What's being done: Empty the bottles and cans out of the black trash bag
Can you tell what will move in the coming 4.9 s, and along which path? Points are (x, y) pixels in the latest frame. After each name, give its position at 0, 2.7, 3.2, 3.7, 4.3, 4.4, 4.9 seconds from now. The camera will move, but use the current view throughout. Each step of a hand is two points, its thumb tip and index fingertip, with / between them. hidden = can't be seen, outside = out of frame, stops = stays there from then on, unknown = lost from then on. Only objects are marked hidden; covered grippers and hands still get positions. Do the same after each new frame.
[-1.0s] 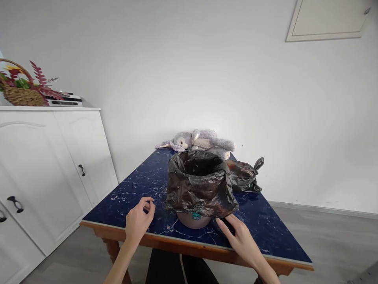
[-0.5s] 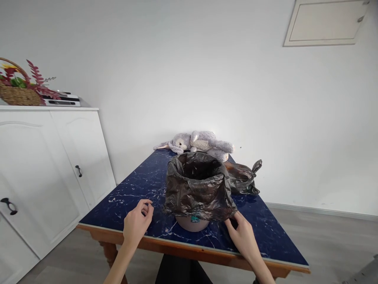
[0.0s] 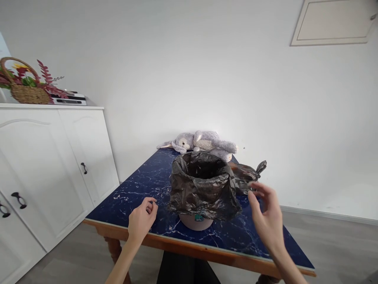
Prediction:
small bin with black liner: (201, 190) (201, 190) (243, 192) (254, 187) (263, 184) stops
black trash bag: (246, 178) (259, 155) (283, 117) (207, 155) (185, 188) (185, 192) (184, 189)
left hand: (155, 204)/(155, 203) (156, 205)/(156, 205) (227, 226)/(213, 195) (255, 227)/(231, 200) (204, 198)/(203, 192) (196, 189)/(192, 177) (189, 189)/(193, 184)
right hand: (250, 194)/(252, 184) (265, 148)/(265, 150) (340, 86)/(344, 90) (245, 114)/(244, 120) (208, 169)/(207, 176) (203, 176)/(204, 179) (201, 196)/(201, 189)

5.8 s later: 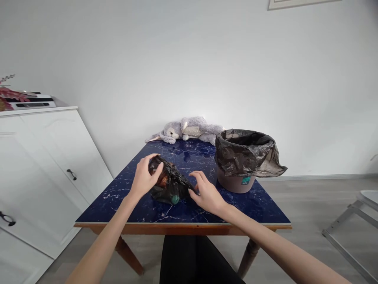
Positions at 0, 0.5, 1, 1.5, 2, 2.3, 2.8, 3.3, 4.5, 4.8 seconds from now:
black trash bag: (169, 183) (163, 185) (163, 194) (158, 198) (163, 199) (168, 200) (169, 201) (175, 200) stops
clear bottle with teal cap: hidden hidden hidden hidden hidden hidden (159, 207) hidden (126, 169) (125, 168)
left hand: (162, 164)/(158, 156) (147, 158)/(147, 164) (163, 209)/(169, 204) (137, 215)/(138, 215) (141, 204)/(142, 201) (149, 211)/(161, 200) (163, 204)/(161, 193) (168, 194)/(172, 191) (127, 149)/(124, 150) (127, 153)/(124, 149)
right hand: (190, 190)/(188, 179) (197, 201)/(191, 205) (182, 227)/(170, 217) (177, 222)/(179, 217) (177, 226)/(175, 225) (173, 230)/(161, 227) (177, 216)/(172, 202) (193, 209)/(188, 203) (193, 208)/(190, 200) (195, 207)/(191, 198)

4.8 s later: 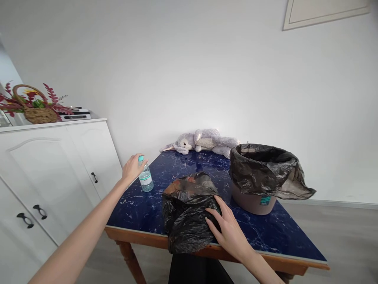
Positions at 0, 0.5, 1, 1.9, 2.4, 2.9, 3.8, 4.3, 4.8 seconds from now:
black trash bag: (189, 211) (193, 211) (194, 208) (197, 201) (198, 204) (195, 205) stops
clear bottle with teal cap: (145, 174) (154, 172) stops
clear bottle with teal cap: hidden hidden (211, 210) (192, 200) (176, 196) (133, 179) (135, 184) (135, 184) (132, 194)
left hand: (147, 160)/(144, 156) (169, 189)/(170, 194) (206, 215)/(211, 199) (195, 200)/(190, 190) (163, 174)/(159, 170) (131, 158)/(125, 157) (175, 204)/(179, 206) (183, 216)/(187, 209) (135, 191)/(127, 188)
right hand: (209, 221)/(205, 211) (216, 223)/(214, 223) (223, 221)/(225, 226) (231, 214)/(232, 218) stops

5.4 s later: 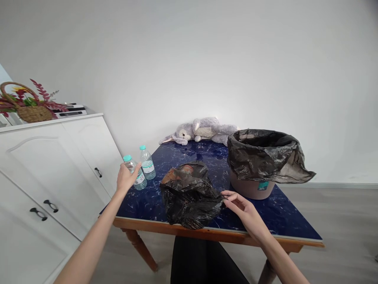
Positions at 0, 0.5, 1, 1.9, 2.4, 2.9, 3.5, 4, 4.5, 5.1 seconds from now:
black trash bag: (191, 196) (190, 194) (193, 192) (192, 192) (192, 193) (191, 194) (191, 192) (192, 193) (186, 202) (186, 201)
orange soda can: hidden hidden hidden (159, 193) (121, 197) (122, 196) stops
orange soda can: hidden hidden hidden hidden hidden hidden (168, 179) (172, 181) (128, 191) (146, 187)
left hand: (141, 164)/(131, 165) (136, 170)/(120, 165) (187, 188)/(192, 181) (157, 201)/(153, 185) (129, 189)/(116, 190) unknown

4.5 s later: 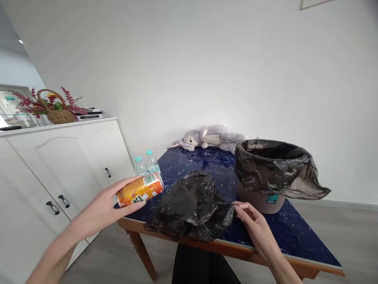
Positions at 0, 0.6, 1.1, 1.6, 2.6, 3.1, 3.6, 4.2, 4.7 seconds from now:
black trash bag: (191, 207) (192, 207) (192, 208) (192, 208) (192, 222) (195, 225) (201, 225) (199, 209) (195, 204)
orange soda can: (139, 191) (155, 189) (161, 182) (160, 181) stops
left hand: (143, 200)/(139, 177) (156, 192)/(153, 185) (162, 188)/(164, 176) unknown
right hand: (237, 207)/(237, 211) (238, 207)/(238, 213) (236, 208)/(236, 213) (236, 208)/(237, 214) (208, 205)/(207, 196) (216, 217)/(214, 203) (237, 254)/(225, 221) (242, 222)/(236, 216) (225, 218)/(218, 198)

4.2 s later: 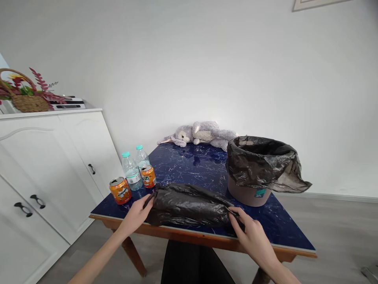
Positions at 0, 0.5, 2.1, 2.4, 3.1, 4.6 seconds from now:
black trash bag: (190, 206) (186, 202) (198, 201) (204, 205) (211, 202) (209, 198)
left hand: (155, 197)/(159, 197) (191, 213)/(201, 199) (192, 240)/(203, 222) (196, 217)/(204, 197) (200, 220)/(205, 201) (201, 193)/(206, 184)
right hand: (232, 217)/(227, 212) (216, 214)/(210, 195) (210, 204)/(209, 197) (223, 203)/(234, 191) (211, 235)/(202, 213) (211, 208)/(213, 195)

